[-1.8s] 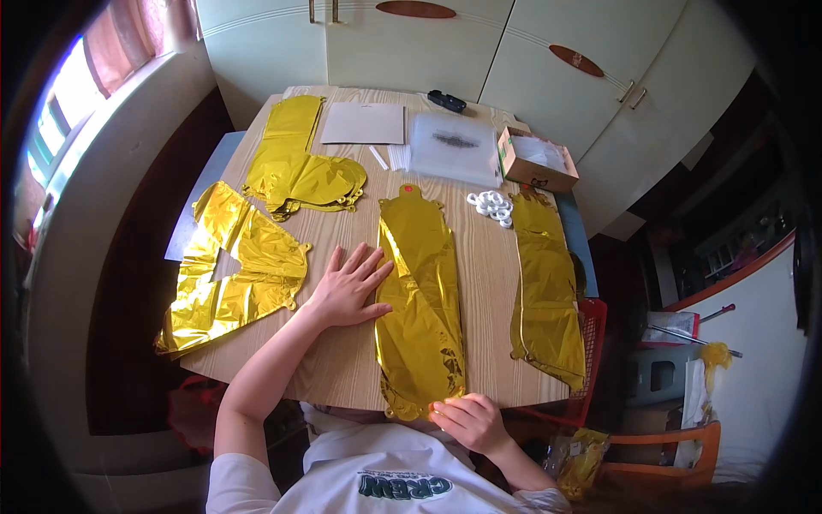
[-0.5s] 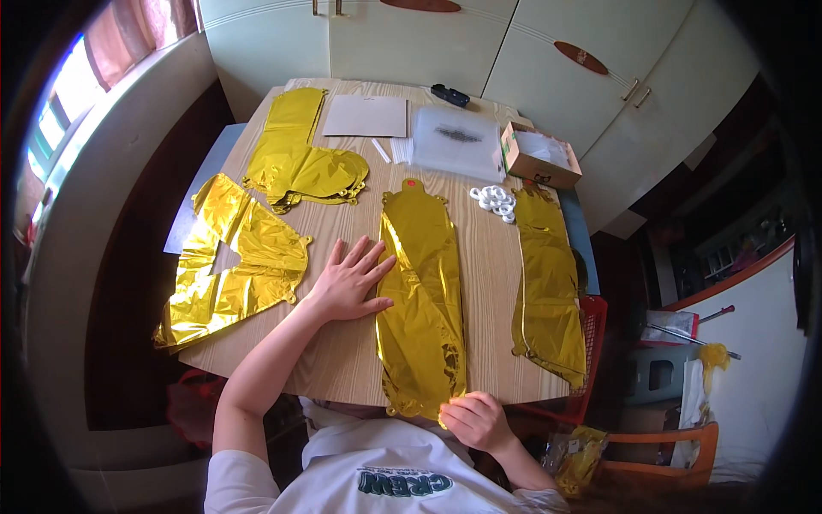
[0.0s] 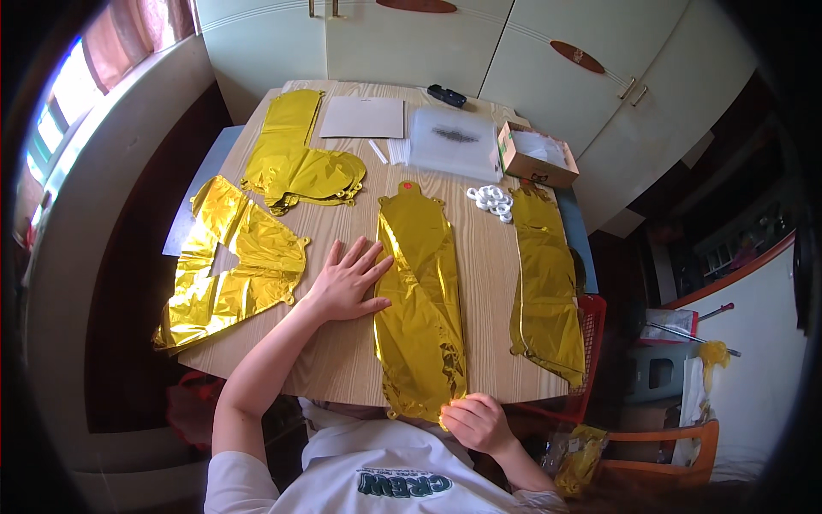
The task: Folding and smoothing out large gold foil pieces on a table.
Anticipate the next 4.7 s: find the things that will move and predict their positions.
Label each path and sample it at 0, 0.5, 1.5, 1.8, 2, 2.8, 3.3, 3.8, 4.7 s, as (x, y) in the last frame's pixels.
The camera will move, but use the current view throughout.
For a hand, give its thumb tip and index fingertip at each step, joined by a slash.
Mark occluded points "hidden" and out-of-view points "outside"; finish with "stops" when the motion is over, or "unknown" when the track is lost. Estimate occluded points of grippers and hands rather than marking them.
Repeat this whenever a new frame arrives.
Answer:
right hand: (448, 420)/(445, 417) (453, 413)/(451, 387) (432, 302)/(441, 262) (432, 302)/(440, 261) (434, 302)/(440, 262) (444, 296)/(442, 272) (442, 297)/(440, 272) unknown

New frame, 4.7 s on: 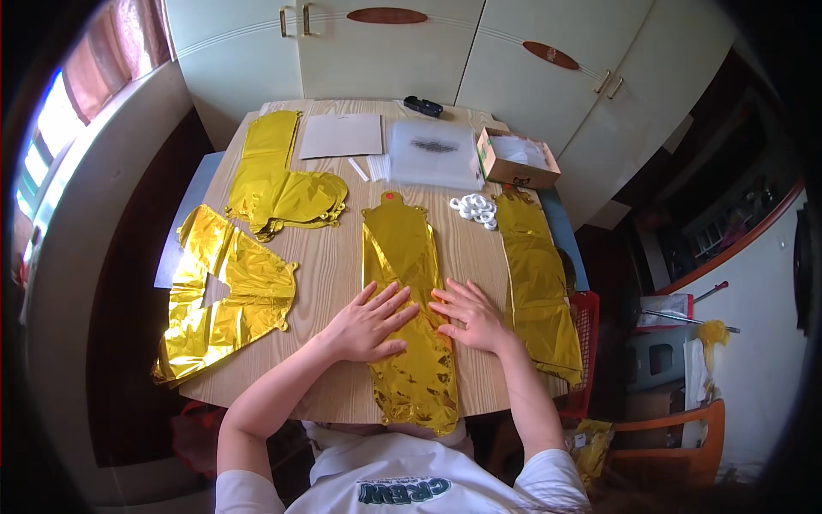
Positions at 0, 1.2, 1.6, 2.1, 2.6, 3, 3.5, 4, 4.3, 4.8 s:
left hand: (404, 344)/(415, 302) (409, 347)/(417, 300) (409, 348)/(417, 303) (407, 348)/(416, 304) (407, 349)/(422, 314) (407, 348)/(425, 326) unknown
right hand: (441, 328)/(432, 304) (445, 394)/(451, 371) (446, 394)/(450, 371) (452, 317)/(443, 301) (435, 323)/(427, 304) (436, 324)/(429, 300) (443, 346)/(439, 319) (445, 353)/(438, 319) (445, 348)/(443, 317) (437, 393)/(440, 381)

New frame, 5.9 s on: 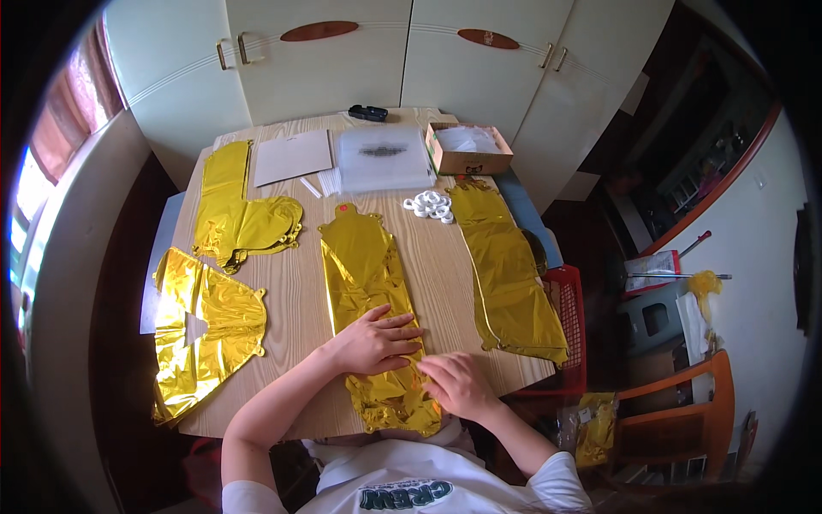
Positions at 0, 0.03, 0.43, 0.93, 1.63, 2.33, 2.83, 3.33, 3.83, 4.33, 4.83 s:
left hand: (405, 364)/(416, 346) (405, 364)/(416, 346) (406, 365)/(418, 346) (410, 352)/(413, 326) (413, 319)/(401, 293) (409, 295)/(395, 284) (400, 267)/(389, 260) (408, 273)/(390, 240) (413, 298)/(393, 228) stops
right hand: (424, 385)/(420, 364) (425, 381)/(421, 361) (426, 371)/(424, 357) (427, 370)/(425, 358) (426, 370)/(424, 357) (427, 369)/(425, 357) (428, 369)/(425, 357) (430, 367)/(428, 356) (435, 366)/(433, 358) (438, 362)/(434, 356) (431, 316)/(412, 311)

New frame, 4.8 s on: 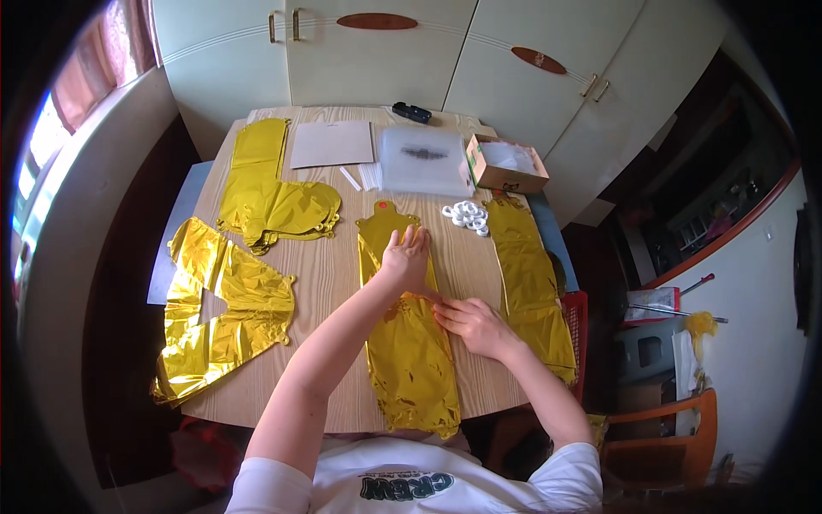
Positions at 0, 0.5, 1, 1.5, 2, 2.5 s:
right hand: (457, 324)/(439, 317) (466, 363)/(448, 356) (465, 355)/(449, 354) (456, 354)/(446, 348) (445, 358)/(436, 346) (446, 356)/(438, 347)

